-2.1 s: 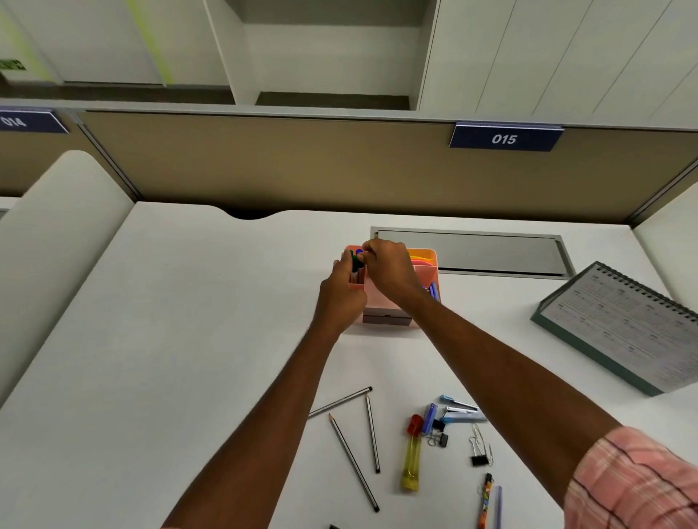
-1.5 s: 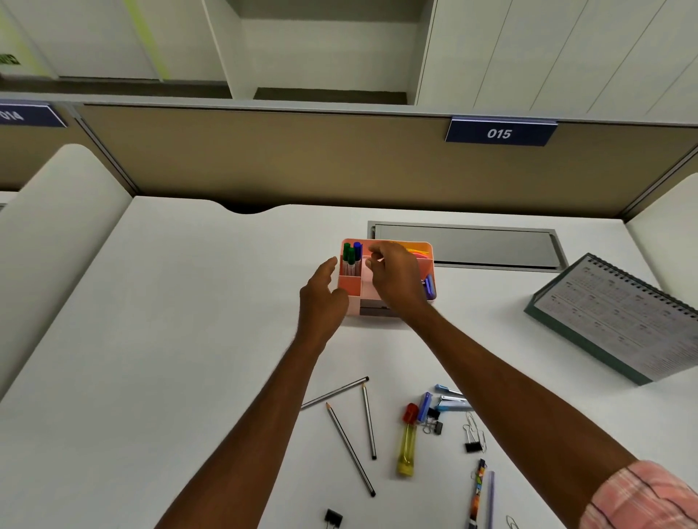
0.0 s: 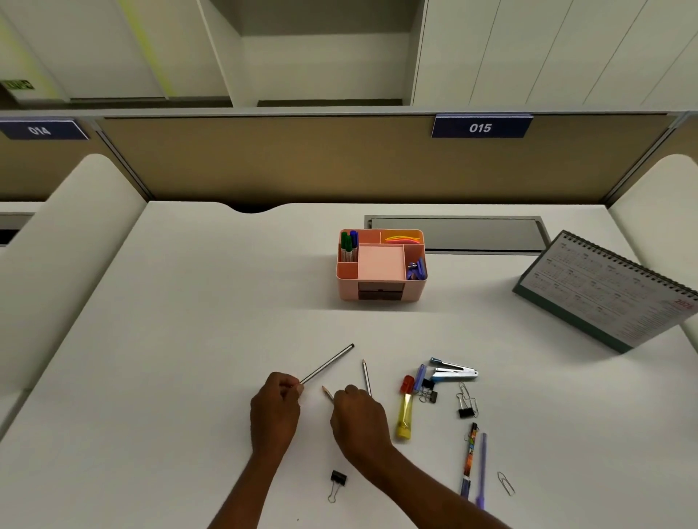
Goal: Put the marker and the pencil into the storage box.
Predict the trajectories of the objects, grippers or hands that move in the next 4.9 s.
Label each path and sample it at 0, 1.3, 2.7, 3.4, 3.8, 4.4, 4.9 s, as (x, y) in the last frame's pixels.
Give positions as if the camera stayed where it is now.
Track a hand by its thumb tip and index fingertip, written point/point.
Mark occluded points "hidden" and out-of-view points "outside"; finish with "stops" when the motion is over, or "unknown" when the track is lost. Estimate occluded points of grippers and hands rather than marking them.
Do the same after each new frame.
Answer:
gray striped pencil: (325, 365) (340, 240) (328, 249) (342, 260) stops
gray striped pencil: (333, 400) (358, 383) (350, 250) (350, 261) (344, 261) stops
left hand: (296, 388)/(298, 387) (330, 215)/(325, 209) (337, 244)/(333, 239) (335, 244)/(336, 238) (334, 243)/(333, 232) (355, 338)/(354, 331) (370, 380)/(358, 384)
right hand: (343, 431)/(340, 427) (360, 378)/(359, 372) (355, 215)/(356, 216) (347, 240)/(347, 241) (347, 241)/(345, 242) (368, 314)/(367, 307) (374, 358)/(371, 352)

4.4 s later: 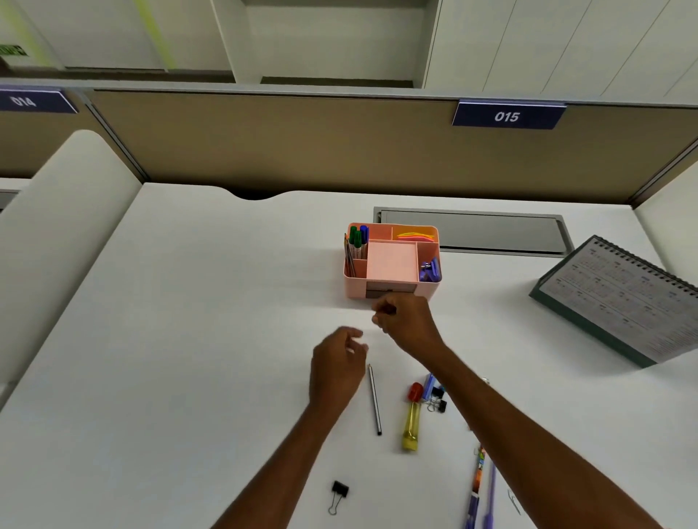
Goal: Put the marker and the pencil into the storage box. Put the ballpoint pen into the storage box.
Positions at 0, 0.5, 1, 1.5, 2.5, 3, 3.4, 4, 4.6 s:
gray striped pencil: (374, 400) (374, 378) (369, 323) (362, 260) (353, 260) stops
multicolored patterned pen: (477, 484) (477, 484) (477, 484) (477, 484) (477, 484) (477, 484) (477, 484) (478, 486) (454, 406)
purple ballpoint pen: (491, 496) (491, 496) (491, 496) (491, 496) (491, 496) (491, 496) (491, 496) (508, 491) (510, 458)
left hand: (363, 344)/(361, 335) (376, 387)/(364, 391) (370, 339)/(362, 320) (378, 311)/(360, 273) (375, 358)/(377, 339) (477, 508)/(471, 491) (485, 520)/(468, 492) (475, 510)/(460, 503) (457, 408)/(453, 394)
right hand: (377, 317)/(376, 310) (382, 364)/(378, 356) (380, 301)/(379, 296) (367, 239)/(364, 239) (437, 316)/(434, 312) (498, 511)/(493, 508) (492, 528)/(503, 499) (491, 512)/(507, 509) (502, 497)/(512, 506)

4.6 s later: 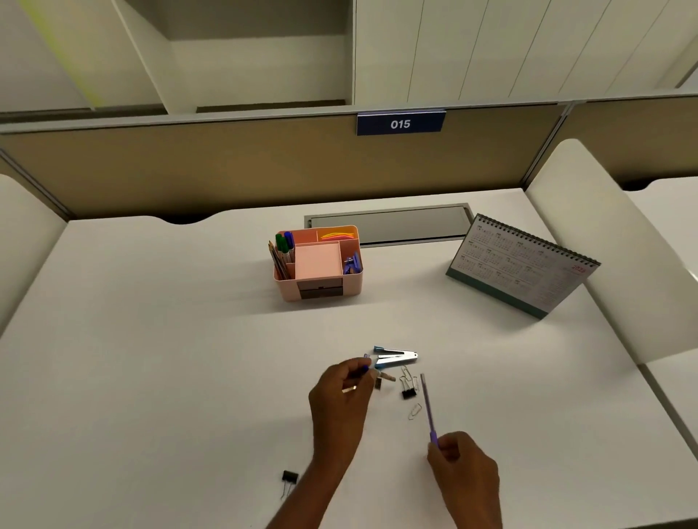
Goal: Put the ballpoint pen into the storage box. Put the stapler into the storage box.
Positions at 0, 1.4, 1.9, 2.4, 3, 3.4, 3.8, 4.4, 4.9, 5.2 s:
multicolored patterned pen: (373, 373) (341, 240) stops
purple ballpoint pen: (429, 411) (379, 247) (356, 236) (353, 242) (354, 241) (355, 239) (352, 244) stops
blue and silver stapler: (395, 357) (395, 357) (395, 357) (395, 357) (395, 357) (395, 357) (395, 357) (395, 357) (377, 358) (384, 314)
left hand: (374, 374)/(370, 363) (343, 227)/(338, 222) (342, 227)/(339, 222) (348, 225)/(344, 221) (351, 223)/(345, 220) (350, 227)/(338, 217) (353, 243)/(351, 235) (364, 352)/(364, 339) (366, 360)/(360, 345) (361, 338)/(353, 316)
right hand: (428, 447)/(435, 452) (394, 240)/(397, 232) (363, 219)/(363, 219) (358, 226)/(359, 227) (357, 230)/(356, 231) (361, 233)/(362, 227) (370, 253)/(368, 248) (377, 364)/(372, 342) (389, 369)/(376, 347) (376, 324)/(376, 298)

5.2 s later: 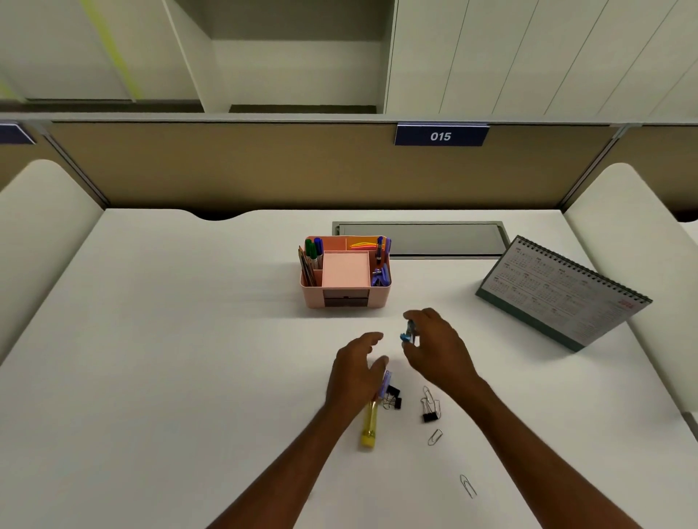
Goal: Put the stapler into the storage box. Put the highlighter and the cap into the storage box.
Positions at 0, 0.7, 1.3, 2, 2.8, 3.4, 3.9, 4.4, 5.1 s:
blue and silver stapler: (410, 332) (347, 246) (338, 224) (338, 238) (336, 244) stops
small blue staple box: (385, 383) (385, 383) (385, 383) (385, 383) (385, 383) (385, 383) (385, 383) (389, 378) (335, 234)
left hand: (386, 355)/(378, 331) (355, 262)/(348, 248) (365, 300)/(354, 272) (369, 305)/(354, 268) (372, 311)/(356, 271) (359, 336)/(358, 323) (362, 404)/(359, 389) (350, 388)/(351, 373) (347, 362)/(339, 338)
right hand: (403, 342)/(404, 314) (349, 249)/(344, 235) (341, 224)/(336, 207) (339, 246)/(335, 242) (360, 250)/(343, 235) (378, 297)/(372, 284) (399, 398)/(381, 372) (396, 386)/(390, 373) (341, 233)/(337, 229)

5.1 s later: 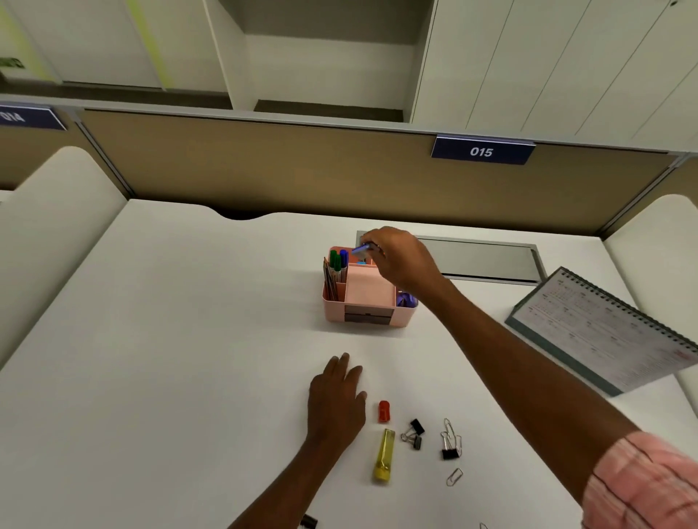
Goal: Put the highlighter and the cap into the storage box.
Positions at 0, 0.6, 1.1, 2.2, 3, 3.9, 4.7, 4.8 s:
yellow highlighter: (385, 456) (385, 456) (385, 456) (385, 456) (384, 451) (370, 338) (350, 284) (351, 280)
left hand: (364, 384)/(357, 357) (365, 406)/(360, 376) (363, 404)/(360, 372) (355, 389)/(355, 358) (392, 465)/(373, 443) (365, 347)/(362, 333) (345, 289)/(342, 282) (347, 288)/(342, 279)
right hand: (371, 248)/(365, 244) (361, 253)/(354, 249) (368, 257)/(349, 254) (389, 267)/(359, 250) (414, 479)/(401, 449) (376, 357)/(375, 341) (354, 297)/(355, 285) (354, 295)/(356, 282)

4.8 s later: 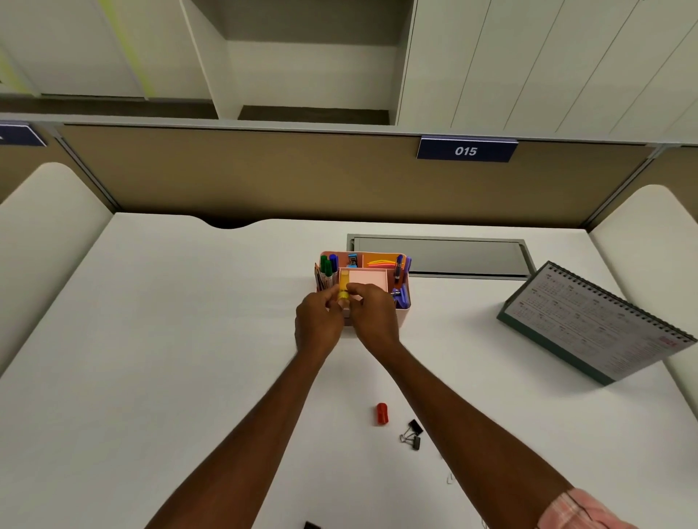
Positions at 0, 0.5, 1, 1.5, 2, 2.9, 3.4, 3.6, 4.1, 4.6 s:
small red cap: (382, 413) (382, 413) (382, 413) (382, 413) (382, 413) (380, 409) (394, 388) (391, 371) (368, 295) (357, 277)
left hand: (340, 293)/(335, 285) (340, 291)/(334, 282) (342, 288)/(339, 280) (340, 291)/(334, 284) (335, 294)/(330, 286) (391, 411)/(373, 403) (393, 390)/(401, 387) (385, 374)/(392, 371) (367, 362)/(375, 359) (357, 379)/(364, 376)
right hand: (347, 300)/(348, 286) (352, 301)/(352, 284) (354, 301)/(354, 280) (347, 298)/(347, 283) (346, 296)/(350, 278) (414, 401)/(410, 388) (400, 405)/(401, 378) (395, 382)/(395, 359) (366, 305)/(368, 287) (356, 279)/(358, 268)

